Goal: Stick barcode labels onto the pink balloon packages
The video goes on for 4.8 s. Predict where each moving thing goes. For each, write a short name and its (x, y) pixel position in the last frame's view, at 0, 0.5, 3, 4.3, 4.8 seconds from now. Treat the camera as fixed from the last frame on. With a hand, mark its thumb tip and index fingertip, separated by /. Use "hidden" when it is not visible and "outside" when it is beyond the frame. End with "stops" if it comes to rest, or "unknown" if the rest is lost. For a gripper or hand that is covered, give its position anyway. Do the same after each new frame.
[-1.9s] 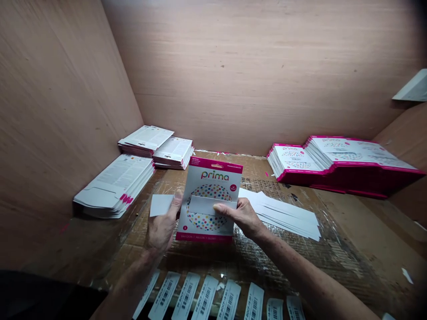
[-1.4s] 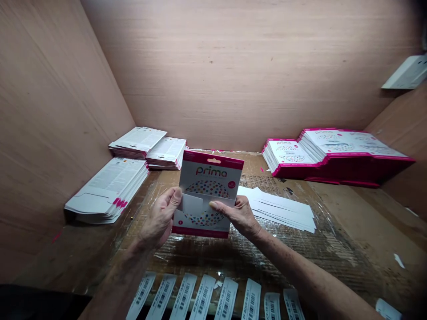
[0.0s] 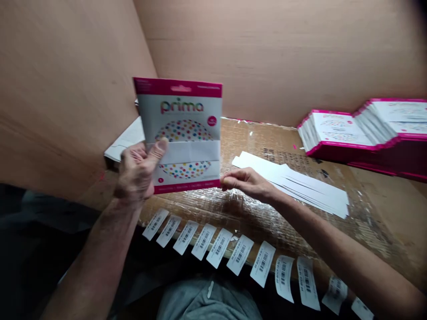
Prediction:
pink balloon package bundle: (183, 138) (132, 151) (343, 128) (335, 129) (335, 129)
white paper strip: (187, 152) (128, 159) hidden hidden hidden
pink balloon package bundle: (162, 94) (162, 94) (162, 94) (142, 95) (151, 65)
left hand: (170, 141)/(167, 148) (112, 152)/(110, 162) (153, 168)/(157, 171) (144, 176)/(154, 179) (142, 172)/(148, 176)
right hand: (222, 183)/(218, 188) (142, 227)/(157, 228) (304, 123)/(315, 125) (149, 104)/(163, 105) (173, 74)/(176, 81)

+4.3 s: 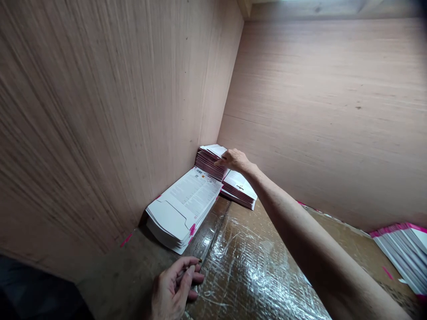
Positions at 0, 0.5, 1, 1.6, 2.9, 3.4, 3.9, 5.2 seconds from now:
pink balloon package bundle: (213, 153) (252, 140) outside (318, 289) outside (383, 318) hidden outside
single pink balloon package: hidden hidden (259, 171) (253, 178) (261, 180) stops
left hand: (196, 264)/(198, 265) (199, 262)/(194, 259) (276, 296)/(267, 284) (262, 277)/(267, 269) outside (319, 319)/(300, 292) unknown
right hand: (215, 161)/(225, 164) (268, 153)/(264, 156) (317, 208)/(280, 198) (250, 194)/(246, 192) outside (375, 290)/(364, 289) (366, 287)/(358, 274) outside

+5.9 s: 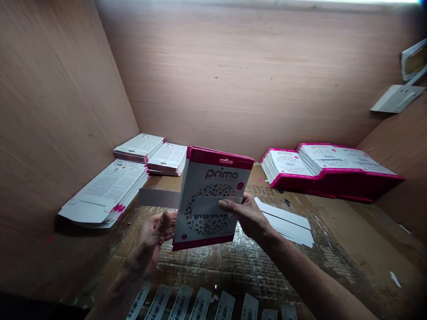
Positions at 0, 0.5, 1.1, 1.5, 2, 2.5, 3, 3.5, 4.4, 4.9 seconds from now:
pink balloon package bundle: (211, 198) (201, 208) (208, 208) (204, 203) (202, 204) (202, 206) (206, 209) (206, 207) (208, 212) (210, 214)
white paper strip: (206, 205) (194, 216) (207, 211) (208, 207) (199, 213) (196, 216) (199, 222) (198, 220) (200, 224) (229, 235)
left hand: (176, 212)/(184, 213) (182, 199)/(181, 209) (187, 196)/(194, 202) (189, 196)/(194, 195) (189, 207)/(193, 204) (192, 204)/(198, 206) (196, 210)/(200, 214) (198, 209)/(201, 211) (202, 217)/(206, 216) unknown
right hand: (220, 205)/(215, 196) (207, 214)/(205, 208) (215, 207)/(211, 205) (211, 202)/(211, 200) (207, 212)/(209, 206) (209, 205)/(208, 201) (213, 210)/(208, 202) (212, 207)/(210, 202) (214, 216)/(211, 205) (288, 229)/(291, 233)

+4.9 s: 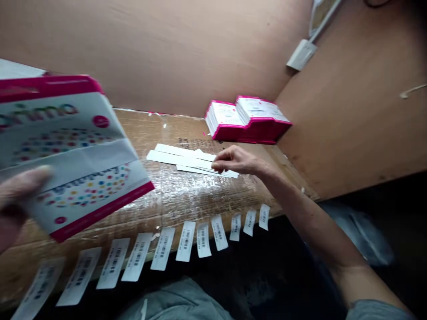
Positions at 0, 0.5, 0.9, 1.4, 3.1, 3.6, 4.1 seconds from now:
pink balloon package bundle: (133, 169) (137, 171) (143, 171) (171, 173) (195, 131) (219, 113) (219, 113)
white paper strip: (131, 170) (139, 170) (145, 172) (175, 173) (196, 126) hidden hidden
barcode label: (264, 216) (264, 216) (267, 216) (217, 194) (202, 121) hidden hidden
right hand: (212, 167)/(217, 171) (267, 204)/(273, 207) (263, 206)/(260, 201) (230, 185)/(236, 187) (207, 138)/(205, 140) (212, 111)/(223, 105) (192, 94)/(201, 101)

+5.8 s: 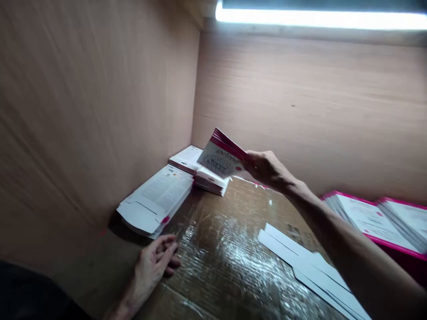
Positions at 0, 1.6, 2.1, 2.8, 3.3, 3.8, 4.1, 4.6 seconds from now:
pink balloon package bundle: (223, 156) hidden (152, 303) (260, 286) (267, 276) (265, 269) (273, 270) (303, 289)
white paper strip: hidden hidden hidden (280, 285) (269, 279) (289, 283) (298, 295) (325, 311)

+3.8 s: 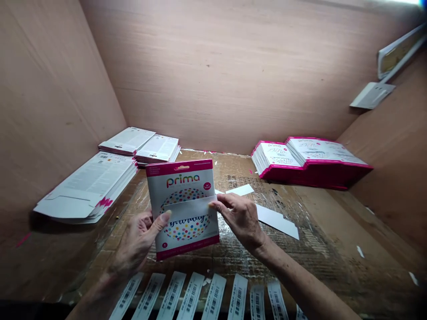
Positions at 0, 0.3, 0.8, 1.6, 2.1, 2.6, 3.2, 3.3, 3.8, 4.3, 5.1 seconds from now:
pink balloon package bundle: (184, 209) (191, 208) (206, 211) (211, 203) (207, 214) (217, 215) (222, 218) (225, 220) (233, 211) (220, 208) (236, 197)
white paper strip: (189, 209) (193, 213) (203, 215) (205, 212) (205, 218) (216, 217) (225, 223) (226, 224) (231, 214) (217, 209) (237, 194)
barcode label: hidden hidden hidden hidden hidden hidden (333, 307) (335, 312) (242, 216) (225, 209) (240, 194)
left hand: (175, 214)/(173, 215) (185, 216)/(182, 211) (175, 209)/(186, 216) (192, 198)/(189, 201) (195, 208)/(193, 204) (210, 207)/(203, 208) (218, 209)/(212, 207) (222, 212)/(214, 210) (224, 203)/(220, 208) (211, 201)/(209, 203) (238, 192)/(228, 189)
right hand: (211, 204)/(213, 203) (208, 214)/(204, 208) (219, 216)/(213, 206) (220, 212)/(216, 207) (216, 222)/(210, 213) (226, 223)/(218, 214) (342, 291)/(342, 290) (352, 299)/(357, 307) (256, 223)/(255, 229) (236, 211)/(238, 218) (249, 204)/(247, 198)

